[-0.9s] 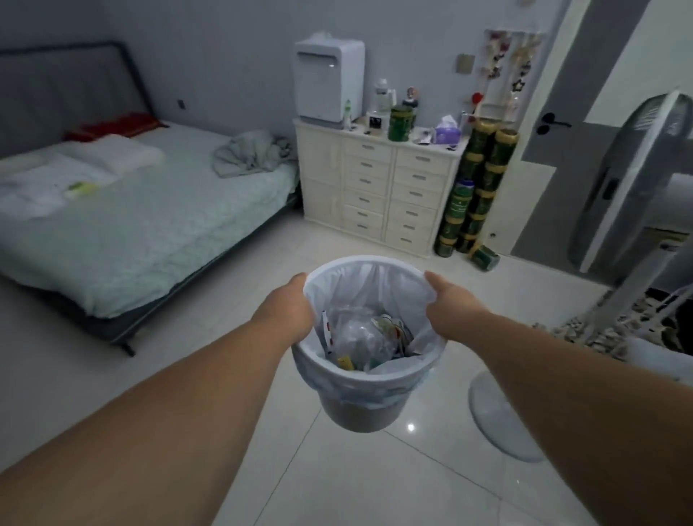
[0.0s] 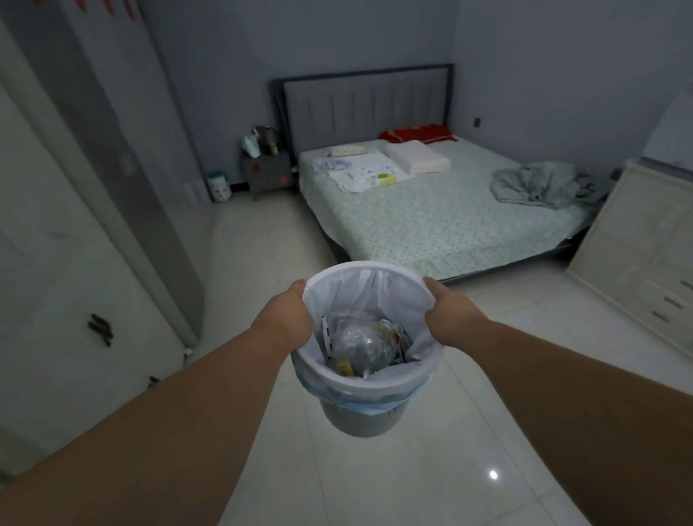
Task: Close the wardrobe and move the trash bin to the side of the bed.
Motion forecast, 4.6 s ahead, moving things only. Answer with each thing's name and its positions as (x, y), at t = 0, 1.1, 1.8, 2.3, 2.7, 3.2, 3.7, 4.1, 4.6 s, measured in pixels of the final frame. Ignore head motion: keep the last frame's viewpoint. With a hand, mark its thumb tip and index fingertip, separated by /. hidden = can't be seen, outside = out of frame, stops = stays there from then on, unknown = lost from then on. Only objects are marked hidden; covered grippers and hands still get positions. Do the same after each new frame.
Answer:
white trash bin with liner: (366, 341) (319, 229) (253, 185) (250, 172) (268, 156) (265, 143) (259, 135) (274, 134) (285, 147)
left hand: (302, 311)/(308, 289) (279, 219)/(274, 210) (218, 178)/(217, 165) (220, 161)/(219, 154) (241, 151)/(238, 143) (242, 137)/(242, 130) (241, 130)/(241, 122) (257, 129)/(254, 123) (270, 145)/(267, 145)
right hand: (431, 311)/(426, 277) (351, 202)/(343, 187) (281, 168)/(279, 157) (274, 156)/(272, 147) (288, 142)/(286, 134) (283, 132)/(284, 125) (277, 125)/(279, 120) (289, 127)/(291, 121) (300, 142)/(303, 141)

